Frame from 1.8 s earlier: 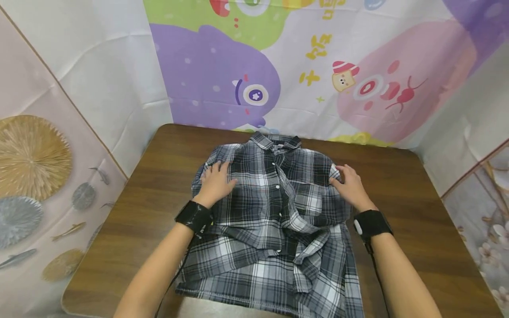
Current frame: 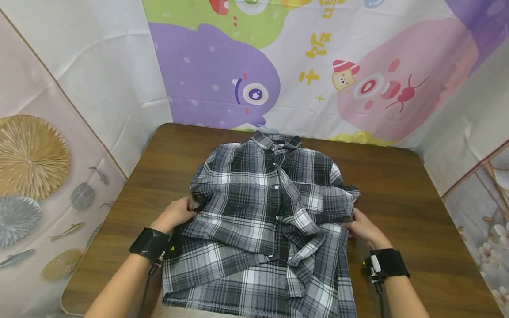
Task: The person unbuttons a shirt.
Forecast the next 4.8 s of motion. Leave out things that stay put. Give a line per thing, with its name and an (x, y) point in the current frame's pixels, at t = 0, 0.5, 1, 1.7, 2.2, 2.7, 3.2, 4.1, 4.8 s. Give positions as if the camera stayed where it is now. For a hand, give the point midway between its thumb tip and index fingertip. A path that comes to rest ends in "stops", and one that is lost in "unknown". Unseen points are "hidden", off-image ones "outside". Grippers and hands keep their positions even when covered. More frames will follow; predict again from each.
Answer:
left hand: (193, 208) (226, 189) (236, 195) (246, 233) (251, 261) (219, 298) (230, 285) (212, 173) (206, 171)
right hand: (336, 214) (316, 197) (310, 196) (321, 207) (306, 242) (322, 229) (268, 275) (323, 181) (329, 183)

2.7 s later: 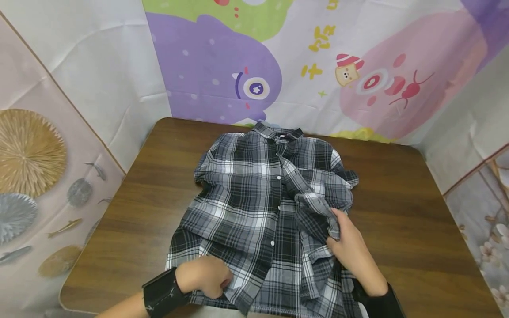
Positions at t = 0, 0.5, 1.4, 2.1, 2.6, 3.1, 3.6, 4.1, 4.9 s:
left hand: (218, 284) (228, 272) (214, 162) (209, 160) (202, 159) (213, 175) (215, 198) (208, 195) (209, 205)
right hand: (323, 220) (267, 264) (326, 174) (331, 177) (334, 177) (330, 190) (336, 211) (350, 214) (339, 217)

